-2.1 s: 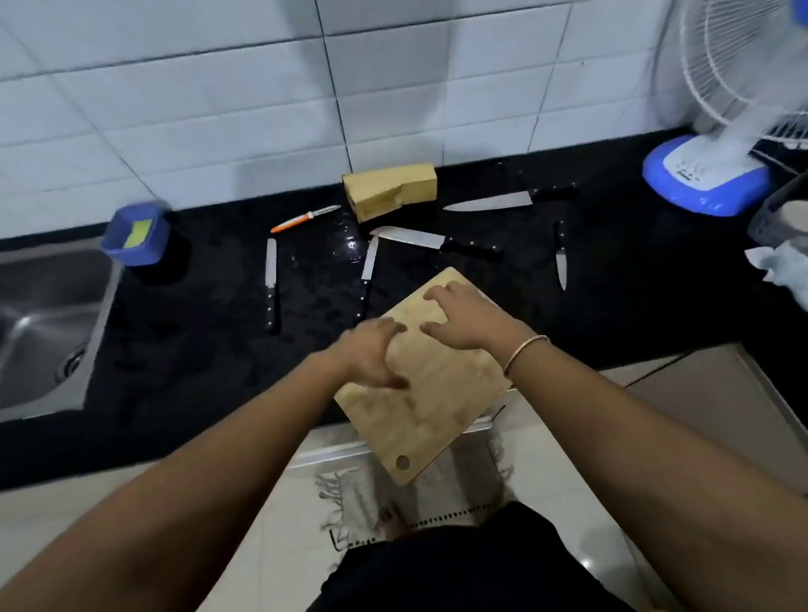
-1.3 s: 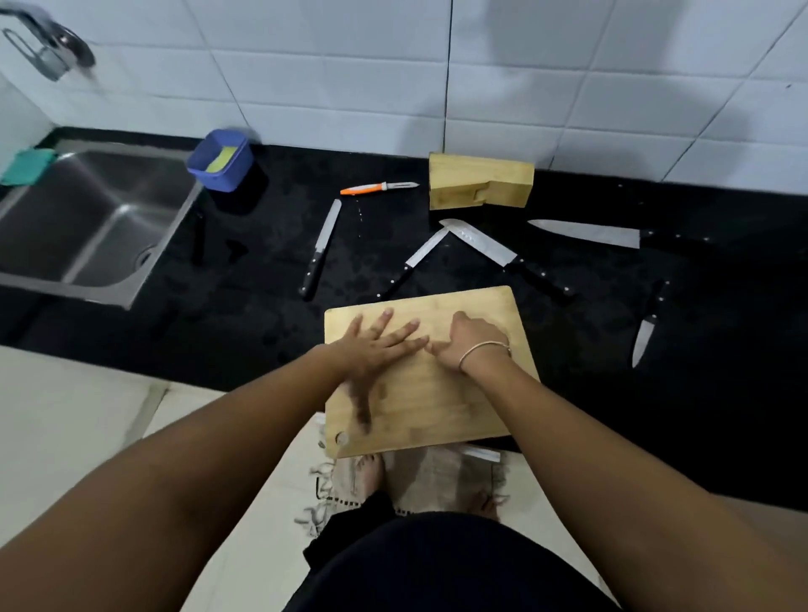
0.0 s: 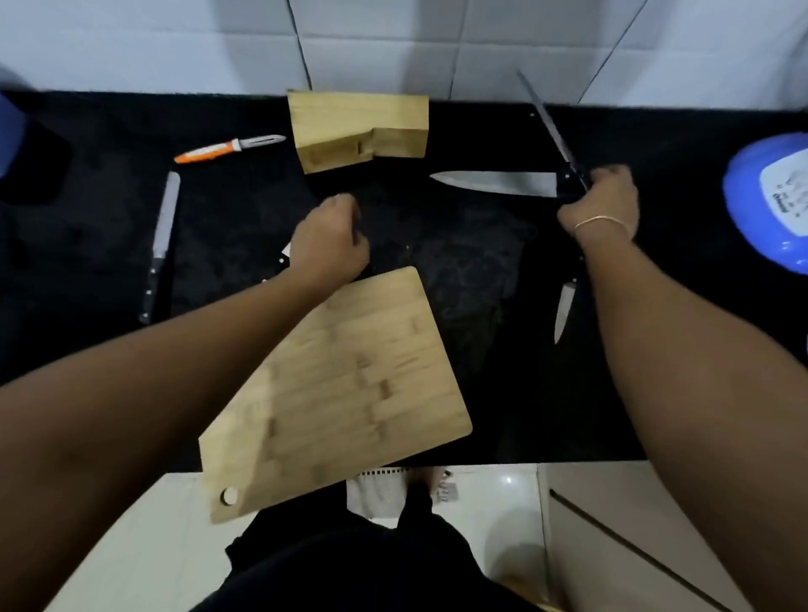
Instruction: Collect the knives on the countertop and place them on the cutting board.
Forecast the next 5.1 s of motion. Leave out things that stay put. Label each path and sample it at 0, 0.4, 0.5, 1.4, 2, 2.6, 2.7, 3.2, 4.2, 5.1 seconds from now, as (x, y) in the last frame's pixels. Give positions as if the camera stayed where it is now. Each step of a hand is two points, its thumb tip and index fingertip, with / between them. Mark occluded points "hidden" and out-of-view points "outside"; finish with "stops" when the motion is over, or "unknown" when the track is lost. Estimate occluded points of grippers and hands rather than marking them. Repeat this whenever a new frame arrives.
large pointed chef's knife: (530, 184) (530, 184) (531, 187) (279, 347) (214, 401) stops
santoku knife with dimpled blade: (562, 149) (535, 164) (535, 173) (287, 308) (253, 385) (245, 389) stops
slim pointed utility knife: (284, 256) (290, 251) (290, 252) (201, 330) (205, 371) (291, 382) stops
narrow round-tipped bread knife: (160, 247) (160, 247) (160, 247) (160, 247) (160, 247) (160, 247) (160, 247) (160, 247) (187, 249) (320, 377)
small paring knife: (569, 293) (569, 293) (569, 293) (569, 293) (569, 293) (569, 293) (569, 293) (574, 249) (225, 264) (371, 367)
left hand: (353, 236)/(350, 221) (286, 268)/(271, 247) (289, 272)/(274, 251) (202, 352)/(200, 376) (196, 409)/(189, 430) (312, 383)/(294, 375) (336, 360)/(324, 350) (365, 318)/(364, 314) (203, 276)/(197, 291) (341, 426)/(322, 425)
right hand: (570, 211)/(579, 192) (573, 206)/(576, 172) (571, 209)/(574, 174) (288, 388)/(298, 384) (254, 444)/(272, 420) (408, 377)/(408, 360) (455, 355)/(457, 337) (548, 282)/(571, 256) (257, 273)/(220, 263) (371, 376)/(375, 366)

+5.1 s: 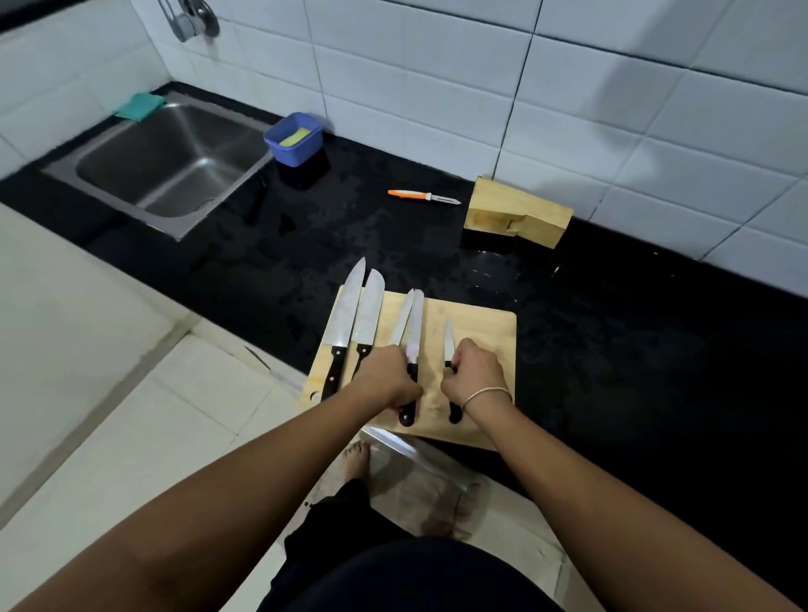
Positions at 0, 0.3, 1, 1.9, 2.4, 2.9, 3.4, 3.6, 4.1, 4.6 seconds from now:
small paring knife: (451, 368) (428, 360) stops
orange-handled peeler: (424, 196) (424, 196) (425, 196) (451, 177) (320, 142) (310, 153) (335, 162) (375, 186) (445, 347) (422, 359)
wooden knife block: (518, 212) (518, 212) (518, 212) (503, 197) (362, 117) (334, 110) stops
left hand: (413, 392)/(402, 383) (405, 358)/(394, 360) (404, 201)/(406, 182) (448, 185)/(446, 195) (320, 152)/(318, 161) (308, 163)/(305, 170) (331, 172)/(327, 179) (372, 204)/(366, 211) (368, 314)/(364, 315) (318, 351)/(301, 363)
right hand: (451, 370)/(458, 363) (428, 352)/(434, 349) (481, 242)/(493, 234) (526, 180)/(550, 189) (341, 92)/(374, 67) (308, 88)/(337, 63) (331, 109)/(362, 96) (360, 178)/(377, 186) (435, 339)/(446, 338) (435, 363)/(443, 363)

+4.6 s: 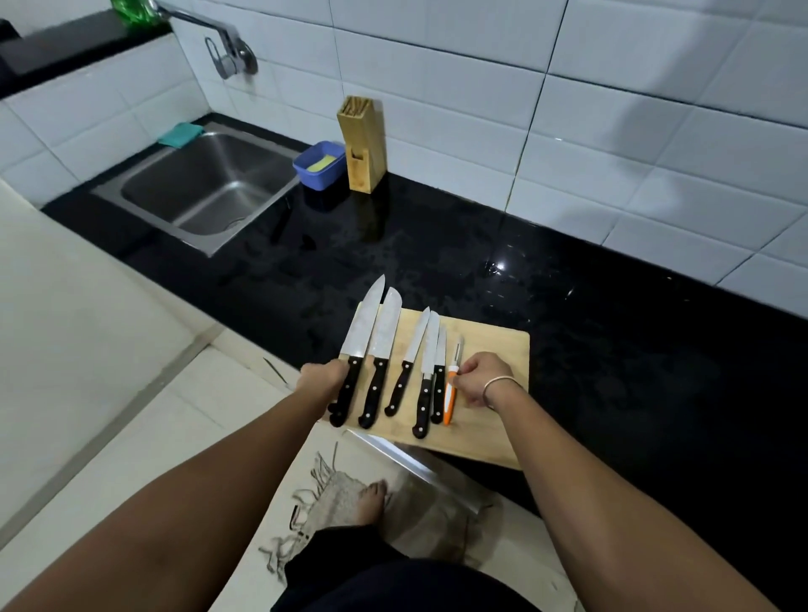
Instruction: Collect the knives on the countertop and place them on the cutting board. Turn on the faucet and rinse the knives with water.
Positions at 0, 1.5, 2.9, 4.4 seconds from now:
wooden cutting board: (436, 385) (267, 285) (251, 269) (251, 269)
large pointed chef's knife: (355, 347) (355, 347) (355, 347) (276, 170)
left hand: (336, 364)/(319, 375) (196, 232)/(194, 248) (189, 70)/(194, 72) (203, 38)/(199, 43)
right hand: (449, 379)/(457, 379) (262, 268)/(265, 266) (220, 163)/(234, 165) (250, 115)/(241, 108)

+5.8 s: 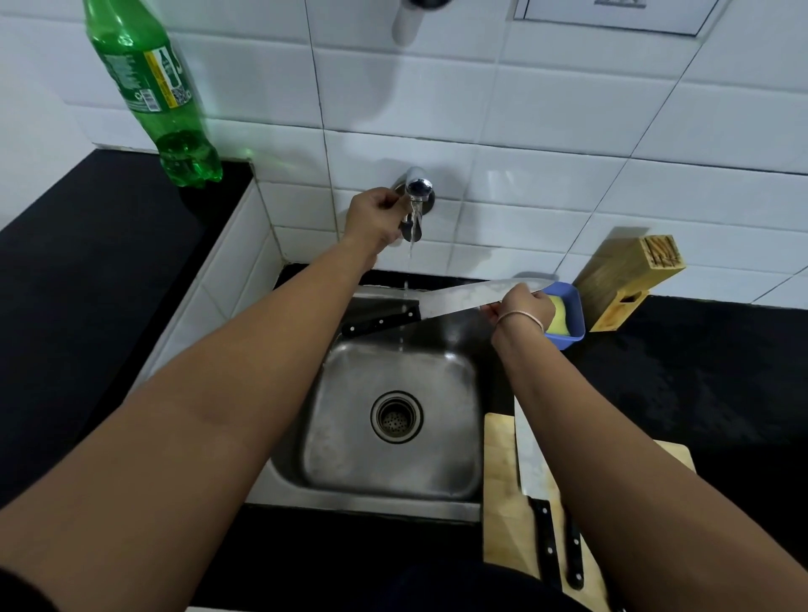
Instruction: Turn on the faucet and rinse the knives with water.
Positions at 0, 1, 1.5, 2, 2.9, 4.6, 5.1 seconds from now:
large pointed chef's knife: (444, 303) (418, 321) (427, 331) (435, 341) (444, 331) (444, 326) (439, 323)
yellow sponge: (557, 315) (557, 315) (549, 302) (538, 308) (536, 308) (555, 295) (552, 299)
left hand: (407, 201)/(404, 210) (418, 264)/(422, 275) (430, 290)/(433, 301) (437, 300)/(441, 311) (446, 289)/(449, 303) (443, 283)/(449, 294) (439, 280)/(445, 291)
right hand: (518, 291)/(513, 286) (531, 319)/(523, 322) (544, 317)/(562, 306) (537, 326)/(554, 308) (541, 321)/(560, 302) (560, 273)/(555, 284) (554, 268)/(557, 273)

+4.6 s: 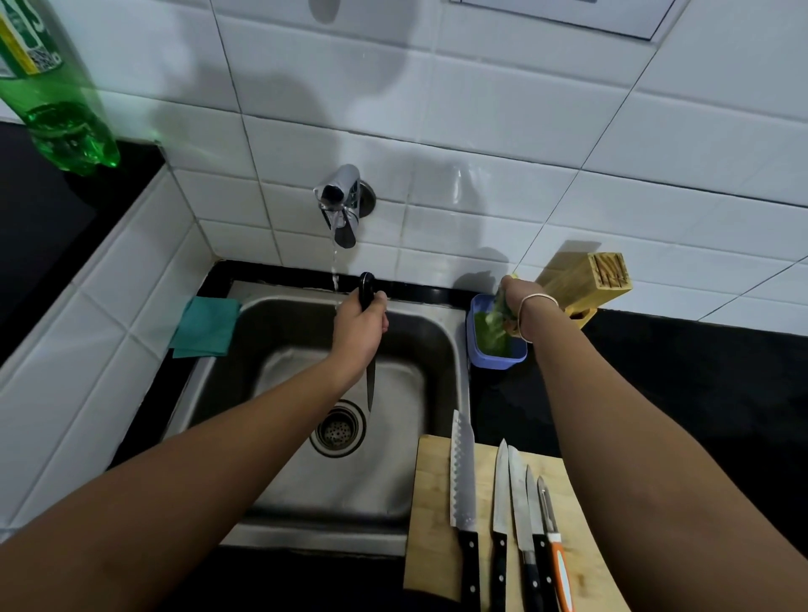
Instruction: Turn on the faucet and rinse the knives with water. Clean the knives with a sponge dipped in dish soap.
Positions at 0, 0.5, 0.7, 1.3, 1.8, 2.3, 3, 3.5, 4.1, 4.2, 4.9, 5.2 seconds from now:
large pointed chef's knife: (370, 347) (366, 344) (363, 345) (373, 348) (366, 335) (372, 359) (373, 372) (363, 383) (359, 370) (351, 382) (385, 372) (409, 366)
yellow sponge: (501, 310) (498, 315) (499, 315) (504, 305) (375, 338) (403, 342) (396, 345) (385, 354) (331, 383) (369, 373) (305, 435) (315, 447)
left hand: (378, 295)/(384, 307) (374, 292)/(380, 305) (371, 295)/(378, 311) (379, 308)/(370, 324) (325, 331)/(338, 340) (312, 350)/(334, 353) (315, 410)/(336, 405) (325, 402)/(322, 436) (304, 406)/(303, 438) (295, 414)/(297, 445) (278, 351)/(325, 426) (294, 349)/(364, 414)
right hand: (507, 287)/(502, 298) (502, 281)/(504, 287) (500, 286)/(495, 292) (499, 282)/(495, 295) (377, 347)/(369, 319) (403, 344)/(400, 316) (417, 360)/(401, 323) (402, 354)/(403, 321) (356, 390)/(349, 353) (382, 376)/(376, 344) (330, 440)/(328, 412) (328, 455)/(322, 424)

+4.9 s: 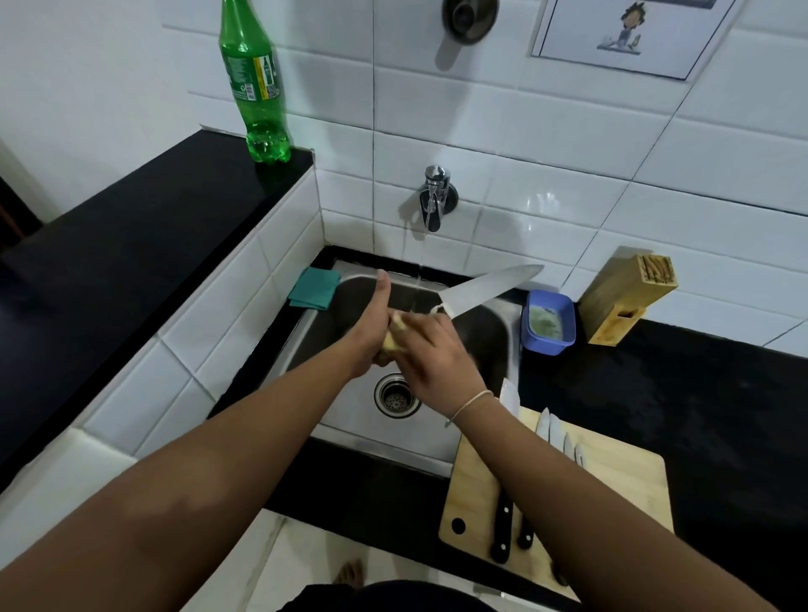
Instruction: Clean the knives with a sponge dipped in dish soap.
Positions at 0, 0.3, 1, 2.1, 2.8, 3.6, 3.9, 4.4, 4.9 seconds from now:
large pointed chef's knife: (457, 300) (474, 304) (454, 307) (443, 311) (448, 302) (469, 289) (493, 299) stops
yellow sponge: (395, 336) (401, 344) (470, 293) (447, 310) (427, 299) (433, 301) (463, 324) (449, 398) (466, 382)
left hand: (386, 274)/(408, 335) (394, 278)/(435, 340) (425, 313)/(415, 347) (408, 328)/(388, 334) (409, 325)/(390, 330) (410, 275)/(428, 323) (441, 295)/(453, 330) (468, 328)/(479, 342) (476, 331)/(483, 338)
right hand: (410, 347)/(411, 328) (407, 358)/(406, 334) (467, 306)/(470, 295) (454, 323)/(456, 312) (444, 314)/(447, 307) (434, 321)/(437, 307) (457, 328)/(463, 314) (453, 372)/(464, 370) (465, 360)/(473, 360)

